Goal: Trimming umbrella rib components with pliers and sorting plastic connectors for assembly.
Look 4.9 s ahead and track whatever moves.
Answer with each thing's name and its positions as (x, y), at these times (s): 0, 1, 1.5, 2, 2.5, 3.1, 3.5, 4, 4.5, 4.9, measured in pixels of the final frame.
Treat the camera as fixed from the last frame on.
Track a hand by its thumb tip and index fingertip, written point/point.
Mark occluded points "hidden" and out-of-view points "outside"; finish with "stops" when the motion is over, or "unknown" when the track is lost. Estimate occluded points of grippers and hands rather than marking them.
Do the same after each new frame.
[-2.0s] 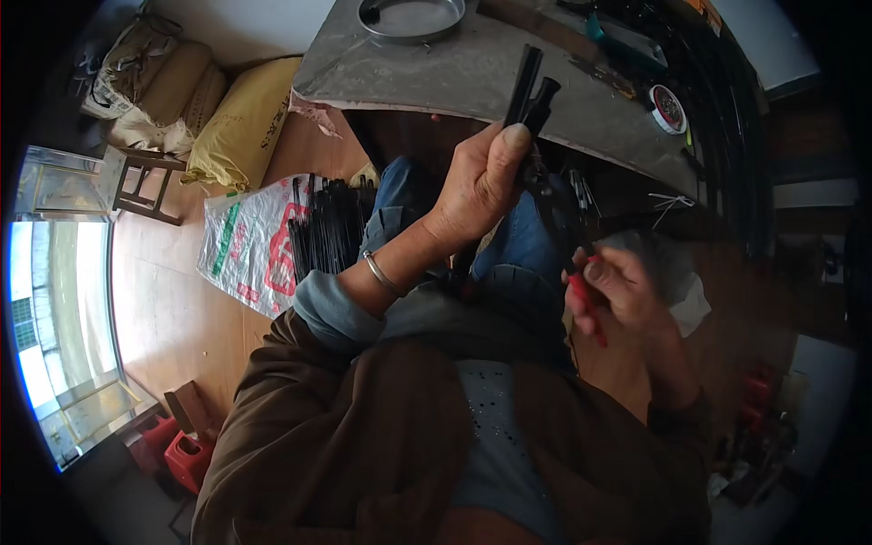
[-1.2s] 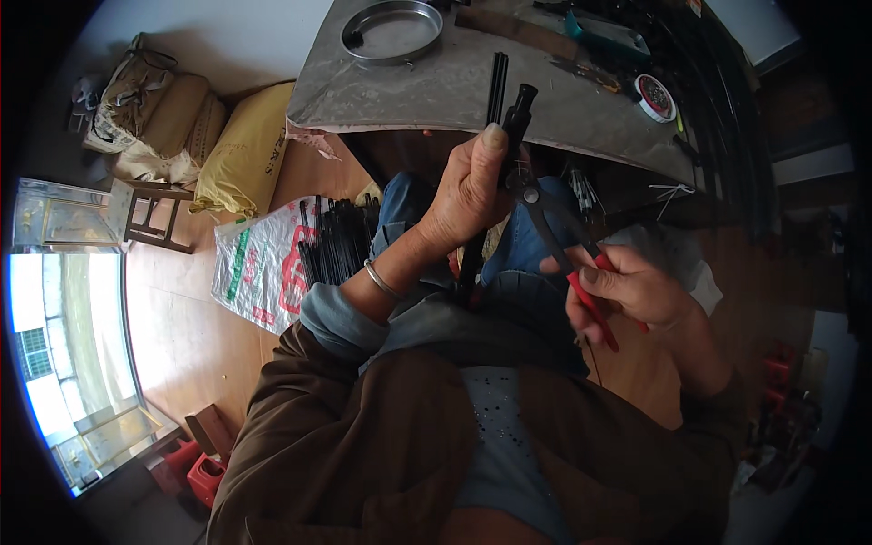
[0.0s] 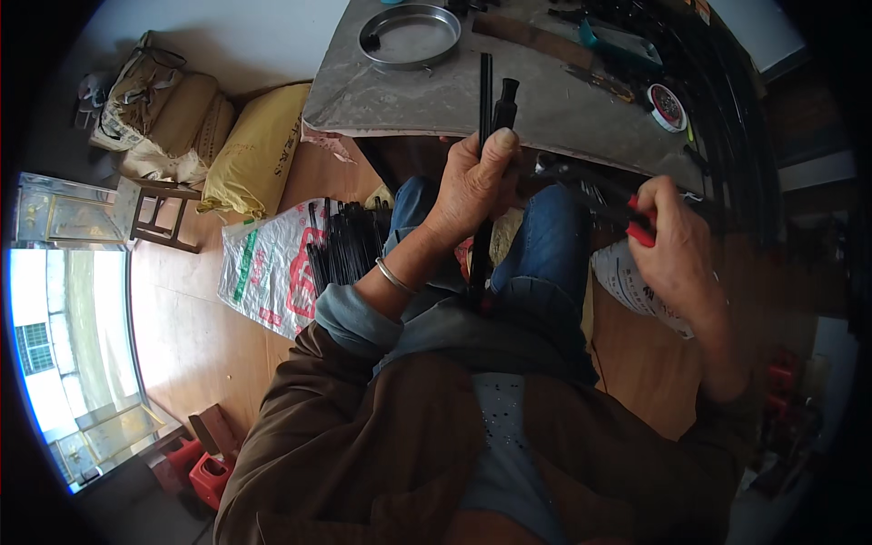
red-handled end-cutting pliers: (620, 207) (604, 209) (571, 233) (566, 261) (568, 263) (581, 263) (588, 272) (580, 264) (590, 255) (589, 260)
black umbrella rib and shaft assembly: (488, 184) (494, 185) (497, 184) (497, 189) (492, 188) (500, 192) (513, 195) stops
left hand: (504, 126)/(519, 161) (519, 131)/(527, 161) (540, 140)/(534, 155) (518, 141)/(531, 173) (499, 129)/(521, 161) (529, 153)/(534, 173) (552, 166)/(554, 180) (519, 143)/(543, 174) (520, 134)/(544, 175) (529, 129)/(550, 186)
right hand: (636, 227)/(650, 201) (623, 224)/(626, 187) (573, 256)/(584, 235) (585, 297)/(567, 295) (585, 294)/(578, 300) (587, 320)/(579, 312) (615, 312)/(606, 317) (607, 273)/(587, 306) (592, 283)/(576, 275) (603, 270)/(564, 268)

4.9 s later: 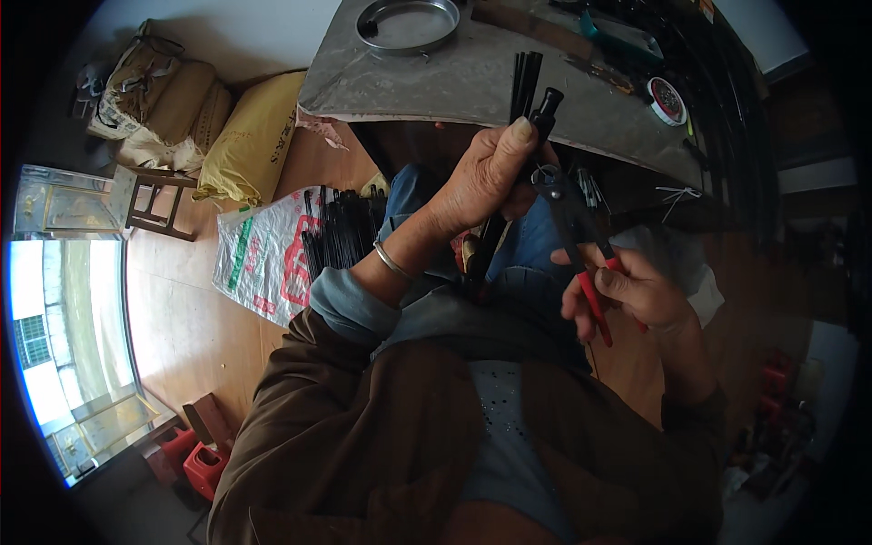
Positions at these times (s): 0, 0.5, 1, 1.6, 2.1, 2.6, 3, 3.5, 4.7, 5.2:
red-handled end-cutting pliers: (586, 251) (569, 256) (665, 147) (651, 78) (674, 71) (635, 119) (582, 143) (588, 122) (556, 135) (559, 138)
black umbrella rib and shaft assembly: (505, 177) (500, 175) (498, 167) (509, 157) (510, 161) (509, 170) (501, 171) (508, 165) (487, 169) (487, 169)
left hand: (527, 116)/(548, 175) (518, 109)/(546, 171) (501, 107)/(528, 154) (515, 108)/(536, 154) (528, 102)/(545, 149) (524, 105)/(545, 136) (521, 116)/(533, 134) (531, 125)/(536, 153) (495, 108)/(528, 127) (490, 106)/(533, 121)
right hand: (600, 261)/(560, 259) (572, 263)/(552, 306) (659, 155)/(666, 140) (657, 92)/(663, 91) (673, 79)/(676, 82) (620, 111)/(615, 128) (552, 131)/(545, 161) (552, 115)/(544, 126) (529, 135)/(521, 150) (531, 133)/(523, 151)

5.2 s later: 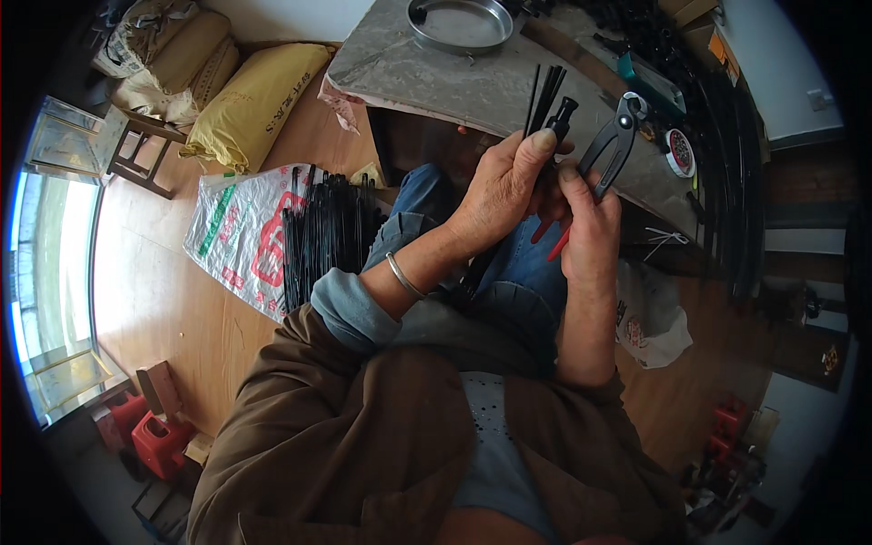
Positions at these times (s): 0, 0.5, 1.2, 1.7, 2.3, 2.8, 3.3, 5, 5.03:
red-handled end-cutting pliers: (594, 174) (597, 177) (593, 264) (598, 272) (602, 252) (626, 268) (623, 270) (595, 269) (595, 269)
black umbrella rib and shaft assembly: (518, 188) (519, 188) (525, 193) (532, 192) (523, 191) (538, 192) (540, 197) stops
left hand: (541, 129)/(569, 150) (547, 132)/(567, 157) (562, 138)/(567, 193) (566, 136)/(571, 196) (550, 128)/(558, 178) (568, 133)/(569, 189) (579, 140)/(572, 194) (562, 125)/(566, 181) (563, 125)/(567, 182)
right hand: (570, 163)/(556, 178) (568, 164)/(554, 176) (576, 265)/(567, 269) (586, 282)/(564, 277) (582, 258)/(586, 259) (605, 270)/(600, 275) (601, 272)/(609, 285) (572, 269)/(570, 273) (573, 270)/(570, 273)

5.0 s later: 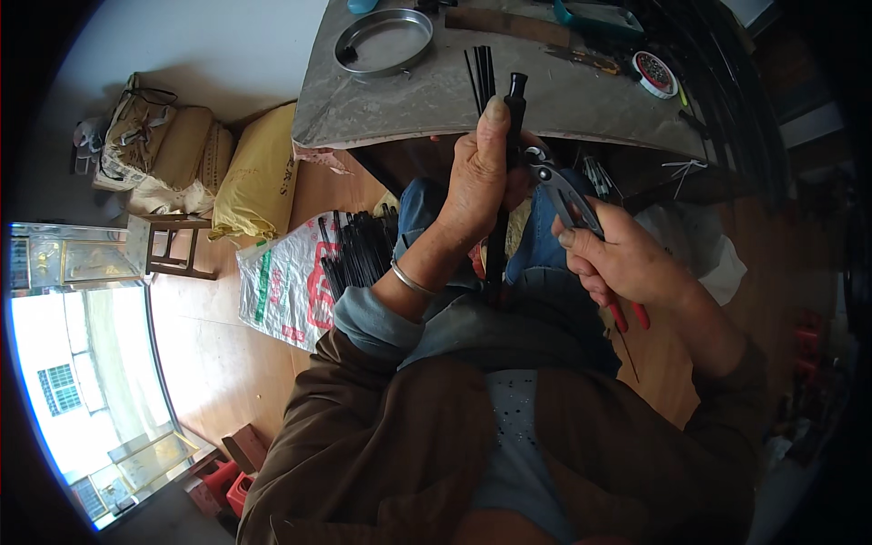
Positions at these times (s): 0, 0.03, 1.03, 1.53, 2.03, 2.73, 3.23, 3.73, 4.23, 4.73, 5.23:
red-handled end-cutting pliers: (583, 229) (582, 230) (584, 229) (587, 230) (593, 223) (565, 80) stops
black umbrella rib and shaft assembly: (500, 180) (499, 181) (495, 184) (497, 186) (499, 184) (365, 120) (560, 197) (524, 217) (505, 226) (501, 212) (495, 208)
left hand: (489, 100)/(529, 151) (490, 100)/(530, 151) (492, 104)/(532, 155) (496, 106)/(531, 161) (504, 108)/(528, 156) (279, 55)/(349, 58) (403, 162)/(461, 174) (577, 165)/(571, 147) (520, 156)/(515, 166) (524, 140)/(520, 168) (489, 90)/(495, 103)
right hand: (562, 237)/(564, 240) (562, 237)/(564, 241) (567, 235)/(565, 236) (568, 237)/(567, 237) (572, 228)/(577, 225) (546, 91)/(565, 75) (650, 194)/(627, 185) (506, 203)/(517, 192) (515, 185)/(519, 180) (523, 186)/(526, 181) (515, 163)/(511, 157)

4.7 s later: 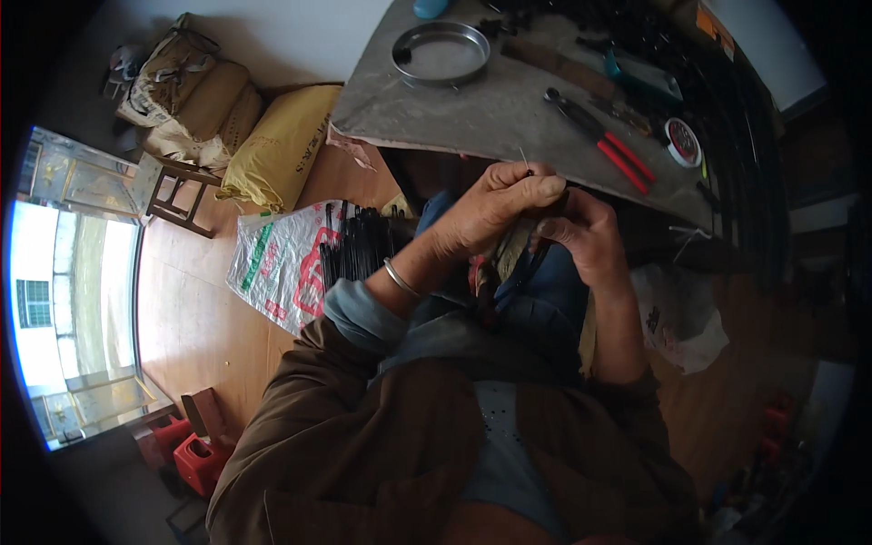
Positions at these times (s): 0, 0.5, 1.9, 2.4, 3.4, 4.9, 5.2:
left hand: (557, 187)/(546, 210) (535, 131)/(536, 144) (532, 152)/(540, 152) (512, 148)/(531, 158) (517, 139)/(522, 153) (504, 147)/(525, 156) (522, 145)/(530, 155)
right hand: (542, 226)/(546, 221) (539, 203)/(537, 196) (520, 205)/(515, 204) (512, 206)/(505, 203) (509, 201)/(503, 198) (506, 205)/(500, 210) (511, 203)/(504, 202)

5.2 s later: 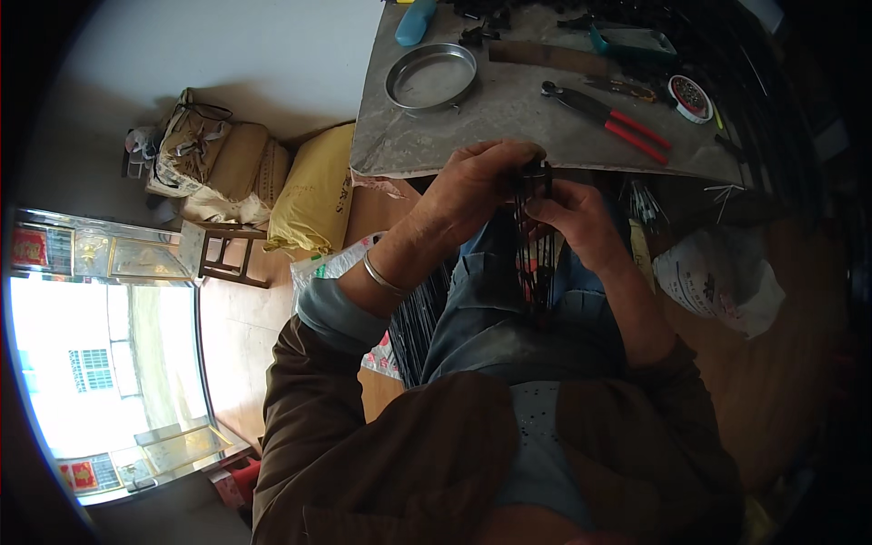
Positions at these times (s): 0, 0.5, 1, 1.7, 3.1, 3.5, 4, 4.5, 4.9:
left hand: (522, 146)/(534, 153) (524, 144)/(532, 152) (519, 143)/(530, 154) (541, 162)/(540, 141) (537, 148)/(552, 130) (555, 160)/(540, 137) (533, 187)/(533, 157) (533, 198)/(527, 176) (525, 164)/(536, 167)
right hand: (529, 204)/(524, 204) (533, 200)/(525, 198) (531, 198)/(527, 200) (539, 183)/(533, 188) (544, 185)/(553, 199) (539, 182)/(550, 199) (541, 194)/(539, 198) (541, 218)/(543, 229) (554, 190)/(555, 186)

